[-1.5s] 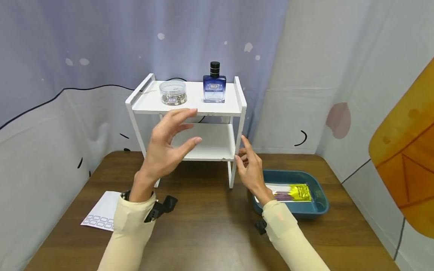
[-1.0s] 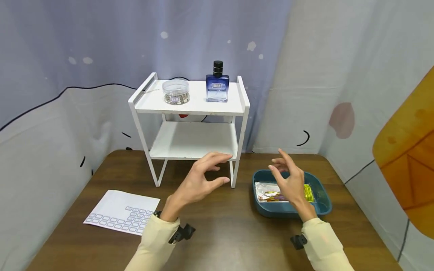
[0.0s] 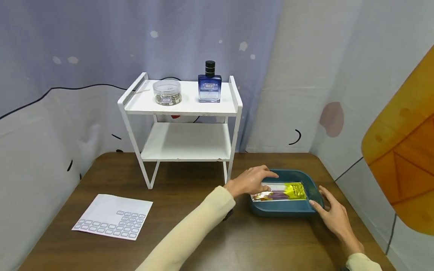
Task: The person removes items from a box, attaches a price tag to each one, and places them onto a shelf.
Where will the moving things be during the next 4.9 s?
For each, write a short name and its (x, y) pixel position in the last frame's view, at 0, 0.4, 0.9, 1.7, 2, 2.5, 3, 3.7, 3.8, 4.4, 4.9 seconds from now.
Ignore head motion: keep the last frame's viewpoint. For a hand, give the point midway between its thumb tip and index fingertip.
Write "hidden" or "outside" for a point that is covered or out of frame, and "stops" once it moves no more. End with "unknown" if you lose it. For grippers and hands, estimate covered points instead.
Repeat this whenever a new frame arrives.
yellow and clear pack of paintbrushes: (276, 192) (276, 192) (276, 192) (276, 192) (277, 185) (279, 169) (266, 183) (201, 214) (199, 215) stops
left hand: (271, 184) (268, 188) (267, 189) (270, 190) (273, 184) (273, 167) (255, 180) (196, 210) (195, 210) stops

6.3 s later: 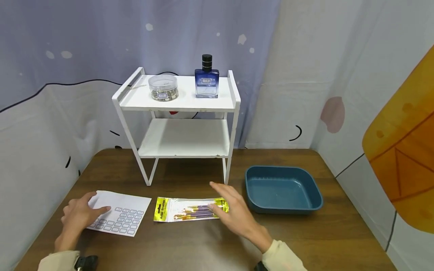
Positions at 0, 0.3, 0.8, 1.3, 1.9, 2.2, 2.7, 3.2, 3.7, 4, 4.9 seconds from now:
white sheet of blue-bordered labels: (112, 212) (112, 213) (114, 211) (118, 210) (117, 209) (114, 209) (140, 215) (158, 214) (158, 213) (161, 211) (165, 211)
small blue-bordered price sticker: (119, 209) (119, 209) (119, 210) (118, 207) (120, 205) (116, 205) (142, 207) (160, 206) (162, 206) (164, 204) hidden
left hand: (102, 198) (103, 201) (102, 202) (106, 195) (111, 189) (106, 186) (131, 184) (151, 186) (155, 187) (157, 185) (165, 198)
right hand: (208, 193) (161, 217) (128, 245) (129, 247) (127, 215) (127, 206) (144, 200) (155, 204) (160, 205) (162, 204) (166, 203)

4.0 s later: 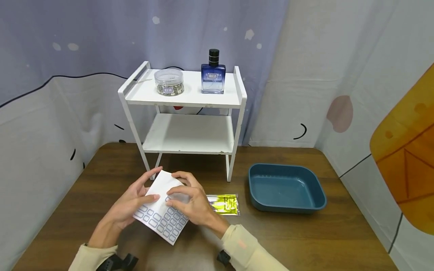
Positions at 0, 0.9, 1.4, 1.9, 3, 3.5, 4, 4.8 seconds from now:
white sheet of blue-bordered labels: (165, 206) (168, 206) (169, 204) (170, 206) (113, 214) (104, 214) stops
small blue-bordered price sticker: (167, 199) hidden hidden hidden (207, 193) (211, 195) (212, 195) (207, 199)
left hand: (160, 180) (168, 193) (169, 190) (165, 191) (109, 203) (94, 209) unknown
right hand: (166, 199) (170, 198) (171, 197) (173, 201) (205, 192) (208, 195) stops

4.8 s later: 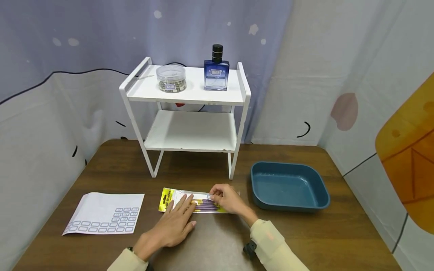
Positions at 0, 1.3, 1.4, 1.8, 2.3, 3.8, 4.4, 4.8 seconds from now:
right hand: (209, 196) (204, 199) (203, 199) (202, 199) (204, 200) (227, 161) (238, 135) (235, 135)

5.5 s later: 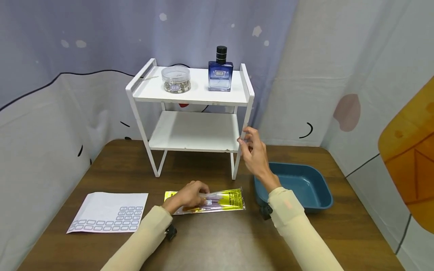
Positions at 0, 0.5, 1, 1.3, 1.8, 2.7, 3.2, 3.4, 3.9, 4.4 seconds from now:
yellow and clear pack of paintbrushes: (204, 201) (204, 203) (203, 202) (202, 201) (192, 191) (186, 148) (188, 141) stops
small blue-bordered price sticker: (209, 202) (208, 203) (208, 202) (206, 201) (194, 191) (191, 148) (193, 140) stops
left hand: (205, 199) (205, 200) (208, 195) (206, 195) (196, 184) (192, 143) (190, 134) (192, 134) (192, 133) (193, 141)

